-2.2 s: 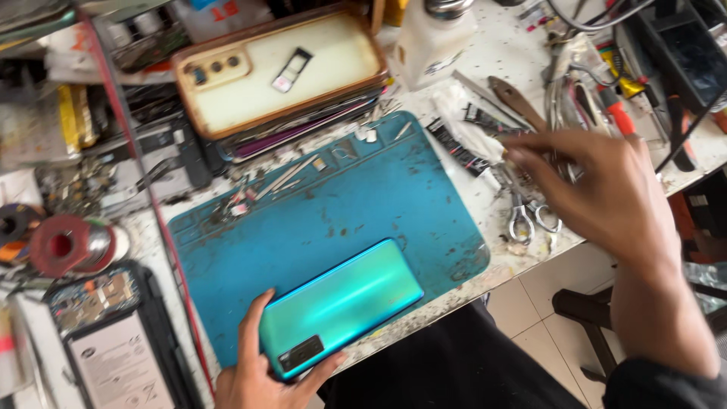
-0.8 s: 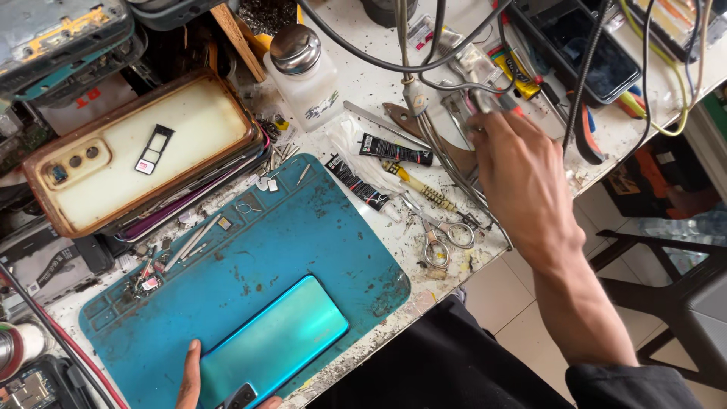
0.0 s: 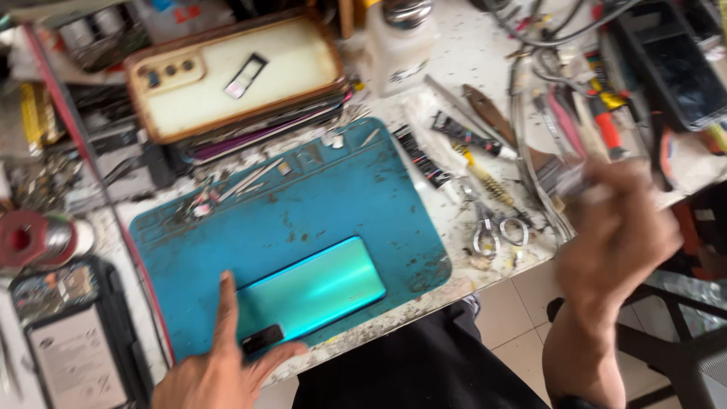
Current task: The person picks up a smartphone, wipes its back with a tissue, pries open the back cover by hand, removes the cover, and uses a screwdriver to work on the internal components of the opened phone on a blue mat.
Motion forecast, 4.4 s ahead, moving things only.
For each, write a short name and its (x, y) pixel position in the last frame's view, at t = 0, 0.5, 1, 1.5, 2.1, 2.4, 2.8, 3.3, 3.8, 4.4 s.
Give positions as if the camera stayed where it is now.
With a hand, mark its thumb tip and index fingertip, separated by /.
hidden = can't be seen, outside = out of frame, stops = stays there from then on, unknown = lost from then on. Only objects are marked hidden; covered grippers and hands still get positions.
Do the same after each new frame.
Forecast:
blue-green smartphone: (309, 293) (309, 293) (309, 293) (309, 293) (309, 293) (309, 293) (309, 293) (323, 291) (309, 316) (305, 353)
blue-green phone back cover: (309, 293) (309, 293) (309, 293) (309, 293) (309, 293) (309, 293) (309, 293) (323, 291) (309, 321) (307, 355)
flat metal pry tool: (582, 187) (348, 294) (387, 287) (372, 314) (384, 316) (439, 245) (465, 226) (390, 224) (403, 260) (347, 319)
left hand: (284, 358)/(213, 289) (344, 302)/(332, 296) (251, 319)/(265, 303) (346, 319)/(354, 310) (357, 342)/(354, 335) outside outside (347, 330)/(291, 263) (332, 336)/(320, 314) (319, 369)/(329, 353)
right hand: (595, 183)/(570, 165) (368, 292)/(353, 268) (391, 276)/(393, 270) (380, 311)/(376, 290) (391, 311)/(386, 296) (433, 244)/(434, 227) (465, 245)/(456, 210) (395, 230)/(384, 208) (404, 270)/(393, 242) (374, 332)/(362, 298)

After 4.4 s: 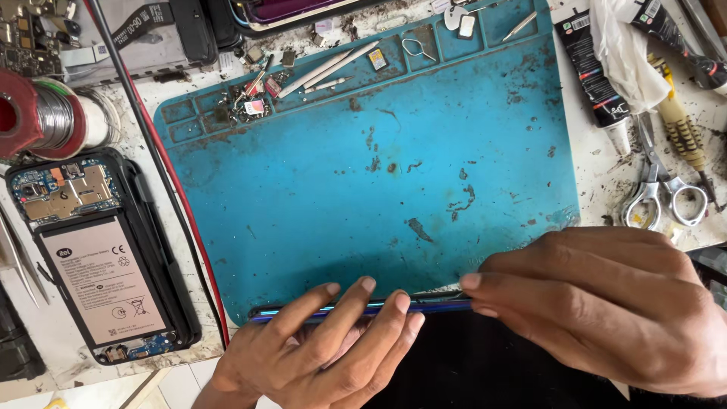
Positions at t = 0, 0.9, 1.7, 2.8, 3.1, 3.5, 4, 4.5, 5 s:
blue-green smartphone: (375, 307) (372, 306) (380, 283) (389, 290) (390, 291) (390, 295) (394, 299) stops
blue-green phone back cover: (377, 310) (372, 311) (380, 286) (397, 294) (398, 295) (399, 299) stops
flat metal pry tool: (460, 295) (493, 294) (441, 245) (493, 247) (498, 250) (503, 256) (509, 261) (518, 266) (524, 266)
left hand: (388, 325)/(406, 313) (393, 327)/(406, 311) (399, 313)/(403, 278) (435, 337)/(392, 250) (434, 337)/(392, 252) (432, 340)/(392, 259) (429, 349)/(391, 261) (430, 353)/(392, 263) (431, 356)/(391, 261)
right hand: (482, 309)/(482, 270) (513, 326)/(457, 286) (466, 259)/(443, 237) (474, 272)/(445, 239) (479, 280)/(451, 244) (484, 285)/(458, 259) (493, 296)/(460, 267) (507, 300)/(467, 272) (515, 299)/(477, 272)

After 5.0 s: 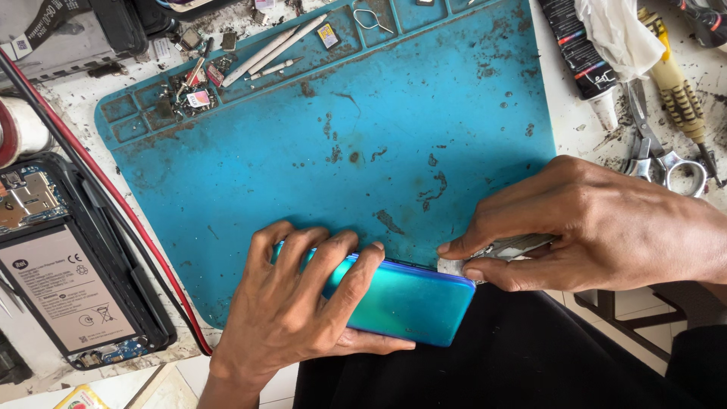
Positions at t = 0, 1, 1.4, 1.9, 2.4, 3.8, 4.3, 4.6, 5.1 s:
blue-green smartphone: (368, 292) (350, 233) (354, 236) (344, 227) (344, 217) (331, 195) (309, 197) (271, 255) (258, 258)
blue-green phone back cover: (375, 295) (358, 238) (361, 239) (352, 229) (349, 219) (331, 195) (311, 214) hidden hidden
flat metal pry tool: (504, 250) (504, 167) (516, 177) (509, 188) (510, 208) (467, 253) (546, 223) (487, 229) (421, 235)
left hand: (413, 343)/(367, 250) (404, 298)/(368, 180) (401, 302)/(373, 187) (404, 280)/(362, 173) (407, 262)/(346, 160) (393, 255)/(285, 130) (413, 208)/(203, 149) (364, 240)/(284, 246) (334, 268)/(319, 305)
right hand: (495, 285)/(456, 257) (471, 201)/(451, 173) (484, 213)/(462, 190) (471, 200)/(466, 175) (461, 201)/(460, 171) (442, 244)/(459, 213) (440, 207)/(457, 199) (392, 254)/(388, 250) (388, 252)/(394, 242)

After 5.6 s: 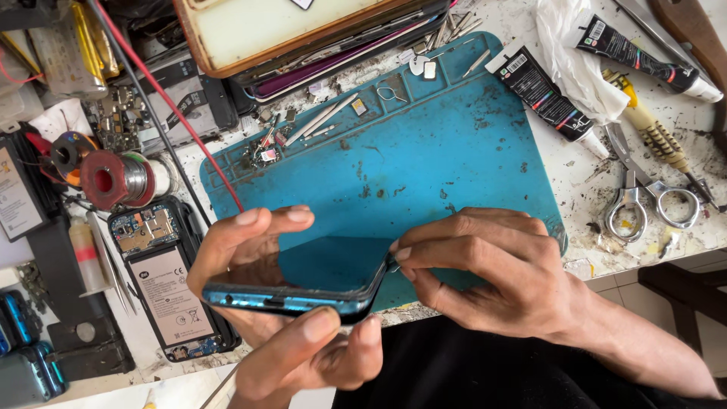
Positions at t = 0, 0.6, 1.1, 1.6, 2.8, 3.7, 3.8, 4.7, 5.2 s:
blue-green smartphone: (309, 278) (312, 276) (307, 293) (302, 310) (306, 308) (307, 334) (308, 336) (301, 282) (345, 335)
blue-green phone back cover: hidden hidden hidden hidden hidden hidden hidden (312, 286) (350, 329)
flat metal pry tool: (393, 262) (395, 264) (398, 256) hidden hidden (456, 260) (458, 263) (440, 259) (440, 271)
left hand: (372, 306)/(325, 313) (366, 305)/(346, 286) (389, 300)/(377, 242) (269, 330)/(249, 260) (352, 314)/(326, 235) (226, 326)/(241, 290) (222, 328)/(234, 293) (329, 343)/(278, 259) (414, 372)/(290, 319)
right hand: (409, 263)/(413, 254) (405, 272)/(421, 263) (408, 276)/(421, 270) (409, 279)/(429, 279) (420, 280)/(417, 267) (440, 292)/(417, 259) (445, 297)/(417, 259) (414, 273)/(416, 248) (449, 271)/(455, 255)

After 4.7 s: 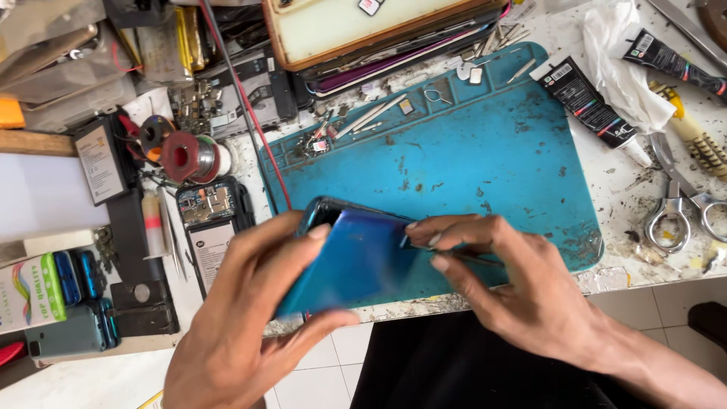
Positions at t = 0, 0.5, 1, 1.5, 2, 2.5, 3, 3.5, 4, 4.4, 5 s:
blue-green smartphone: (341, 259) (378, 308) (424, 320) (444, 319) (437, 319) (440, 319) (448, 314) (446, 327) (447, 326) (442, 347) (446, 333)
blue-green phone back cover: (350, 264) (383, 304) (427, 312) (445, 311) (441, 311) (443, 312) (451, 306) (447, 319) (450, 308) (453, 300) (454, 277)
flat metal pry tool: (471, 256) (474, 266) (528, 396) outside (522, 405) (519, 392) (514, 326) (510, 271) (511, 248) (593, 273) (578, 281)
left hand: (360, 321)/(324, 233) (440, 352)/(331, 286) (480, 364)/(412, 343) (455, 328)/(426, 302) (436, 341)/(426, 336) (428, 363)/(421, 343) (443, 357)/(425, 339) (386, 335)/(392, 318) (441, 359)/(389, 296) (408, 332)/(410, 291) (444, 325)/(387, 252)
right hand: (445, 267)/(449, 242) (480, 267)/(488, 250) outside/(546, 385) outside/(541, 383) outside/(525, 374) (533, 406)/(529, 365) (511, 318)/(522, 297) (507, 289)/(527, 276) (525, 281)/(523, 258) (521, 282)/(516, 254) (541, 294)/(517, 247)

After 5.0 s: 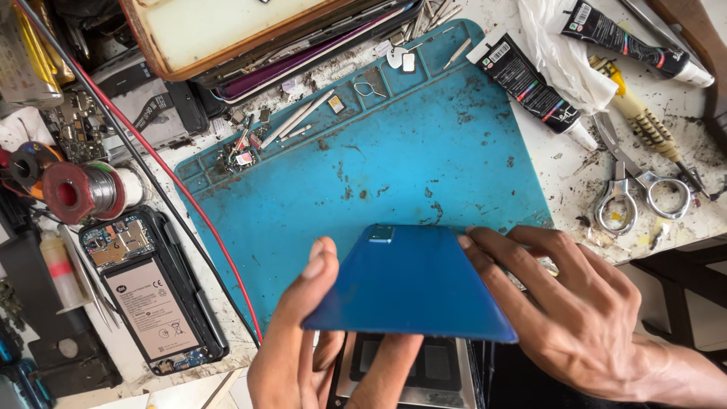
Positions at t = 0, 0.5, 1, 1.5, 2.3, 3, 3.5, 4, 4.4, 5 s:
blue-green smartphone: (409, 347) (404, 332) (397, 335) (401, 344) (396, 337) (396, 321) (315, 330) (284, 303) (285, 289) (237, 315)
blue-green phone back cover: (411, 284) (399, 257) (393, 255) (398, 257) (399, 220) (428, 178) (523, 138) (557, 153) (543, 150) (549, 112)
flat metal pry tool: (534, 270) (561, 252) (600, 226) (600, 226) (600, 226) (600, 226) (600, 226) (600, 226) (600, 226) hidden
left hand: (407, 335)/(337, 268) (345, 294)/(285, 217) (346, 300)/(306, 219) (463, 408)/(353, 267) (373, 403)/(337, 307) (357, 393)/(358, 342) (192, 365)/(232, 305) (354, 287)/(216, 252) (352, 286)/(225, 221) (302, 316)/(200, 240)
right hand: (499, 281)/(472, 239) (519, 239)/(503, 211) (468, 378)/(506, 389) (585, 341)/(601, 311) (439, 243)/(432, 222) (437, 225)/(454, 216) (434, 236)/(430, 225) (485, 219)/(464, 206) (495, 217)/(473, 200) (549, 215)/(547, 173)

